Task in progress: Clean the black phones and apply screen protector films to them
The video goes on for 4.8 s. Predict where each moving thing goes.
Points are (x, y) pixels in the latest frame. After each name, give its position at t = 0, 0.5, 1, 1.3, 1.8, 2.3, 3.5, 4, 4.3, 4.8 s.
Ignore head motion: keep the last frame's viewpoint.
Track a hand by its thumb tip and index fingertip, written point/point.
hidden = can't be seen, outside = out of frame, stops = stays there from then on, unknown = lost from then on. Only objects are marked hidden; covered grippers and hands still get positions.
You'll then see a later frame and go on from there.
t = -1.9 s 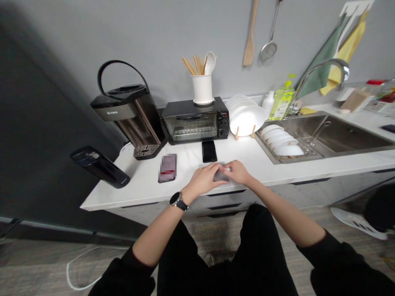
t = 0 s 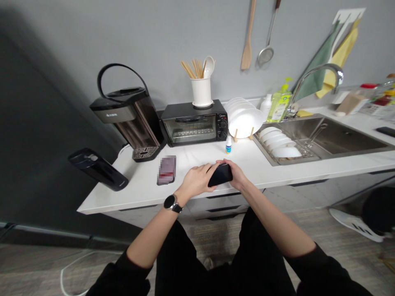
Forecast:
black smartphone: (220, 174) (220, 168) (226, 168) (219, 166) (217, 164) hidden (214, 154) (209, 155) stops
translucent black-edged phone case: hidden hidden hidden (209, 190) (211, 188) (214, 170) (216, 178) (211, 173) (199, 173) (215, 172)
white cleaning wipe: (213, 172) (213, 172) (213, 172) (213, 172) (213, 172) (213, 172) (213, 172) (213, 172) (214, 179) (220, 164)
left hand: (215, 185)/(219, 163) (218, 181)/(214, 155) (226, 183)/(217, 151) (223, 179)/(215, 153) (222, 173)/(216, 155) unknown
right hand: (223, 159)/(218, 162) (229, 159)/(223, 160) (226, 162)/(221, 163) (231, 156)/(222, 150) (226, 156)/(223, 154) (227, 161)/(231, 159) (225, 160)/(226, 158) (224, 160)/(224, 158) (225, 173)/(224, 171) (229, 166)/(228, 165)

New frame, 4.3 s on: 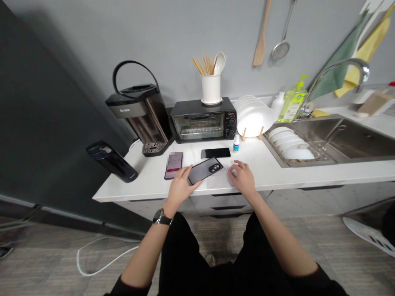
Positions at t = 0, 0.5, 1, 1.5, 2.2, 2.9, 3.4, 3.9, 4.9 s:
translucent black-edged phone case: (205, 170) (221, 171) (224, 169) (222, 171) (221, 172) (224, 171) (227, 171) (222, 172) (221, 172)
white cleaning wipe: (222, 176) (233, 161) (218, 168) (227, 167) (222, 173) (216, 174) (213, 169) (228, 169) (224, 167)
left hand: (199, 179)/(193, 165) (216, 180)/(211, 162) (210, 179)/(211, 160) (217, 181)/(211, 159) (215, 181)/(210, 159) (214, 181)/(212, 161) (211, 179)/(213, 161) (216, 182)/(214, 161) (215, 182)/(213, 161)
right hand: (231, 171)/(230, 170) (236, 165)/(234, 164) (212, 178)/(213, 170) (229, 179)/(228, 169) (225, 180)/(223, 174) (218, 183)/(216, 178) (206, 179)/(210, 174) (230, 176)/(232, 168) (217, 175)/(222, 169)

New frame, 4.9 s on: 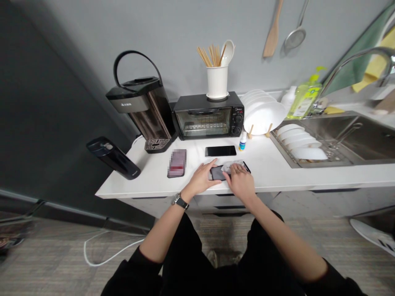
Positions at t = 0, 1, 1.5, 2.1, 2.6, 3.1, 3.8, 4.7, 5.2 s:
translucent black-edged phone case: (226, 171) (230, 170) (228, 169) (229, 169) (231, 167) stops
white cleaning wipe: (230, 166) (217, 173) (229, 164) (238, 165) (225, 170) (215, 169) (221, 166) (215, 171) (222, 166)
right hand: (222, 174)/(227, 168) (211, 185)/(213, 179) (217, 176)/(226, 167) (231, 174)/(238, 165) (224, 180)/(223, 175) (207, 182)/(213, 172) (212, 177)/(218, 169) (211, 185)/(213, 178) (213, 177)/(218, 169)

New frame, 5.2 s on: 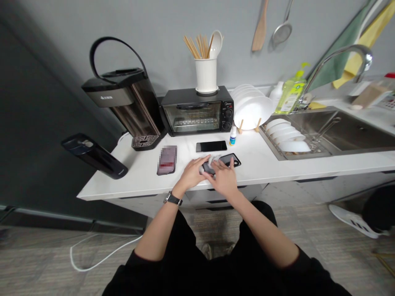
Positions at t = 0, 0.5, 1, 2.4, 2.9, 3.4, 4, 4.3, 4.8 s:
white cleaning wipe: (213, 161) (231, 158) (210, 166) (215, 163) (205, 166) (221, 156) (227, 158) (206, 168) (212, 162)
right hand: (203, 172)/(209, 165) (221, 168)/(227, 159) (205, 179)/(208, 169) (213, 174)/(214, 167) (196, 178)/(202, 169) (209, 170)/(219, 158) (219, 169)/(224, 159) (198, 183)/(202, 173) (205, 176)/(210, 166)

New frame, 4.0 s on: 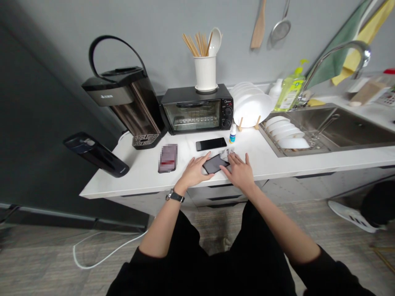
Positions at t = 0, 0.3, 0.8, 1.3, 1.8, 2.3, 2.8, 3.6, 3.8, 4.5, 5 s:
white cleaning wipe: (227, 155) (206, 165) (212, 159) (229, 155) (225, 158) (210, 166) (209, 161) (207, 166) (229, 157) (230, 157) (210, 165)
right hand: (219, 165)/(224, 156) (198, 179)/(202, 170) (205, 173)/(211, 163) (218, 167)/(224, 158) (222, 172)/(223, 163) (207, 180)/(209, 171) (199, 175)/(206, 165) (205, 179)/(206, 170) (225, 168)/(225, 161) (226, 169)/(227, 160) (209, 179)/(210, 169)

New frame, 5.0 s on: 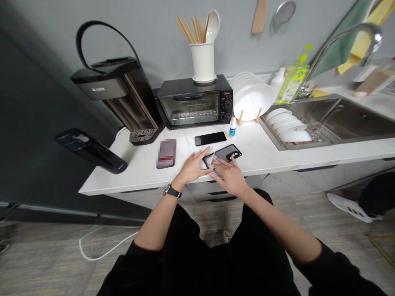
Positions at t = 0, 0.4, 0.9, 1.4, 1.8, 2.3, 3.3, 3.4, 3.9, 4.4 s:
white cleaning wipe: (209, 160) (216, 154) (231, 149) (221, 154) (207, 159) (207, 159) (208, 158) (214, 156) (207, 158) (226, 149)
right hand: (208, 174)/(209, 164) (207, 167)/(214, 155) (221, 159)/(227, 151) (220, 167)/(221, 158) (201, 175)/(204, 163) (203, 174)/(207, 160) (203, 175)/(207, 161) (211, 166)/(214, 156) (198, 176)/(204, 161) (219, 156)/(225, 147)

